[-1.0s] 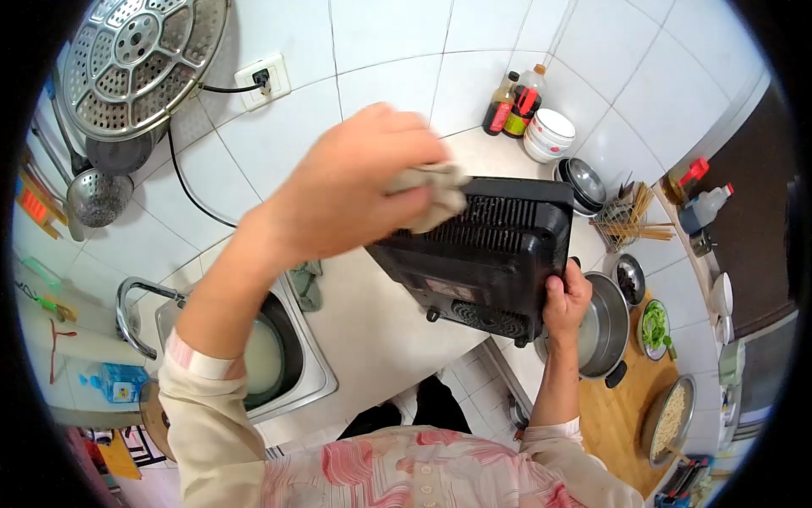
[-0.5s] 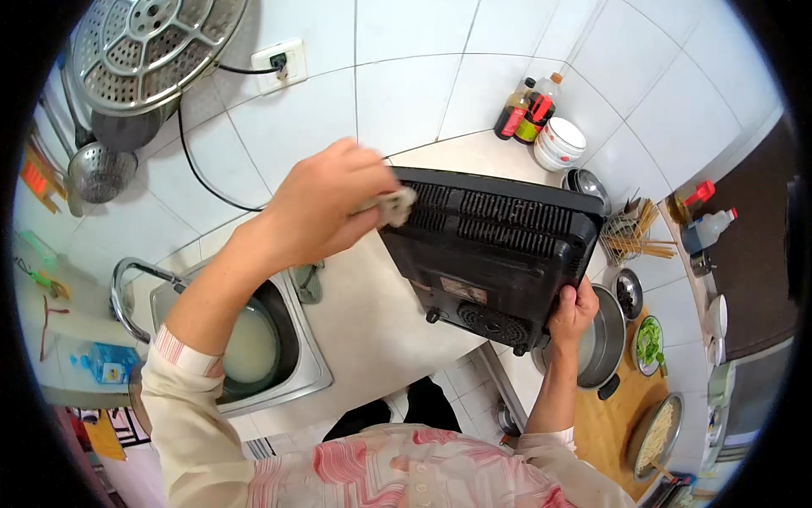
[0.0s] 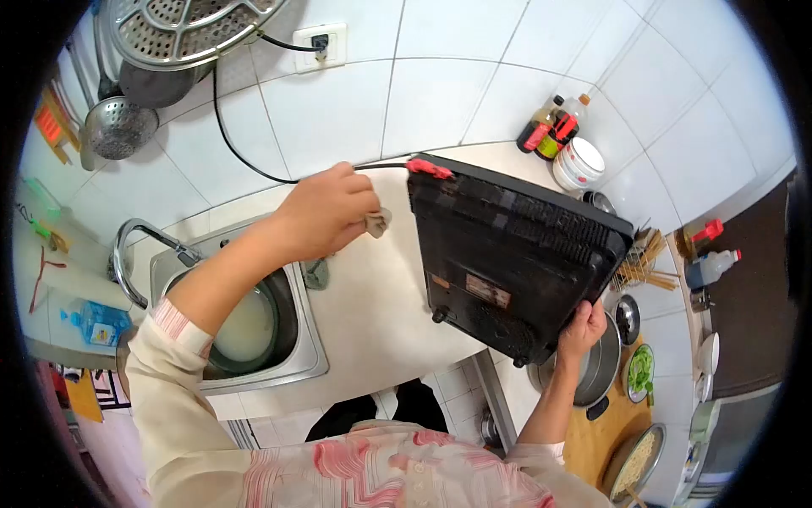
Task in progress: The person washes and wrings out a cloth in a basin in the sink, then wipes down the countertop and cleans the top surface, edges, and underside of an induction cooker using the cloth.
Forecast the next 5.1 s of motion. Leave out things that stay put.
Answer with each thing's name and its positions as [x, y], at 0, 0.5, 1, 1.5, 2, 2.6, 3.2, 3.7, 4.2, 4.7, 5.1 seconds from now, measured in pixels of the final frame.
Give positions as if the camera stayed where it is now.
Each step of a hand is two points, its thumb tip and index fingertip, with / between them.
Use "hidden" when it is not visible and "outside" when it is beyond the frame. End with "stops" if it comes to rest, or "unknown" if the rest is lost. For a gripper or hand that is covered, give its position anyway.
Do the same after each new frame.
black induction cooker: [510, 254] [521, 264] [523, 260] [524, 258] [522, 263] [525, 264] [523, 263] [517, 260] [523, 267] [527, 289] [517, 283]
beige cloth: [376, 222] [468, 214] [434, 186] [443, 185] [454, 198] [461, 209] [362, 255] [311, 280] [358, 212] [482, 170] [449, 155]
left hand: [359, 225]/[375, 214] [440, 215]/[455, 198] [418, 198]/[417, 180] [422, 188]/[437, 171] [447, 208]/[460, 193] [441, 220]/[456, 211] [353, 233]/[361, 225] [309, 259]/[308, 253] [362, 195]/[357, 183] [491, 172]/[480, 147] [447, 173]/[442, 147]
right hand: [585, 299]/[579, 286] [588, 310]/[582, 291] [588, 310]/[583, 292] [591, 307]/[585, 291] [586, 309]/[582, 291] [588, 313]/[582, 295] [588, 319]/[584, 301] [592, 322]/[587, 304] [589, 329]/[585, 316] [586, 338]/[588, 323] [580, 339]/[592, 324]

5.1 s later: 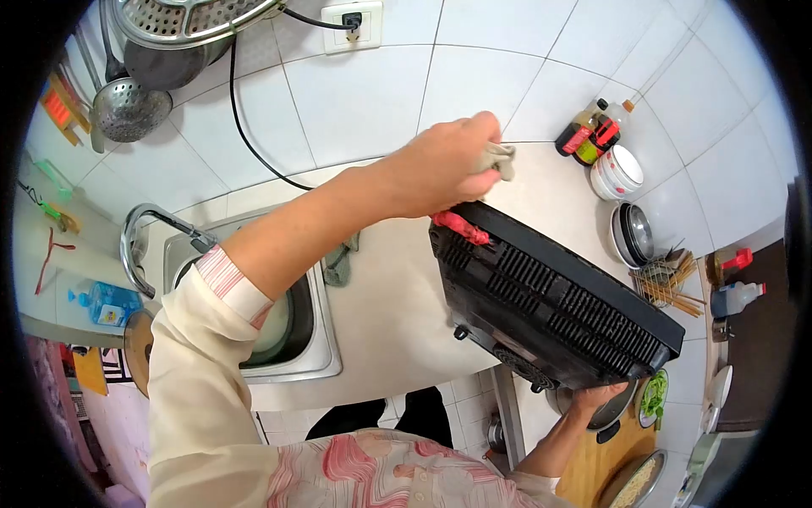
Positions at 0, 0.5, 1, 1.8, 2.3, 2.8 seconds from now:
black induction cooker: [548, 298] [556, 303] [536, 279] [541, 313] [549, 300] [547, 309]
beige cloth: [497, 160] [328, 181] [350, 272] [585, 321] [493, 334] [565, 346]
left hand: [494, 181]/[490, 150] [317, 152]/[322, 145] [352, 279]/[344, 229] [553, 328]/[607, 298] [486, 338]/[524, 311] [531, 346]/[585, 331]
right hand: [606, 366]/[619, 350] [607, 369]/[621, 356] [615, 338]/[608, 314] [598, 338]/[599, 329] [609, 332]/[607, 328] [601, 336]/[600, 329]

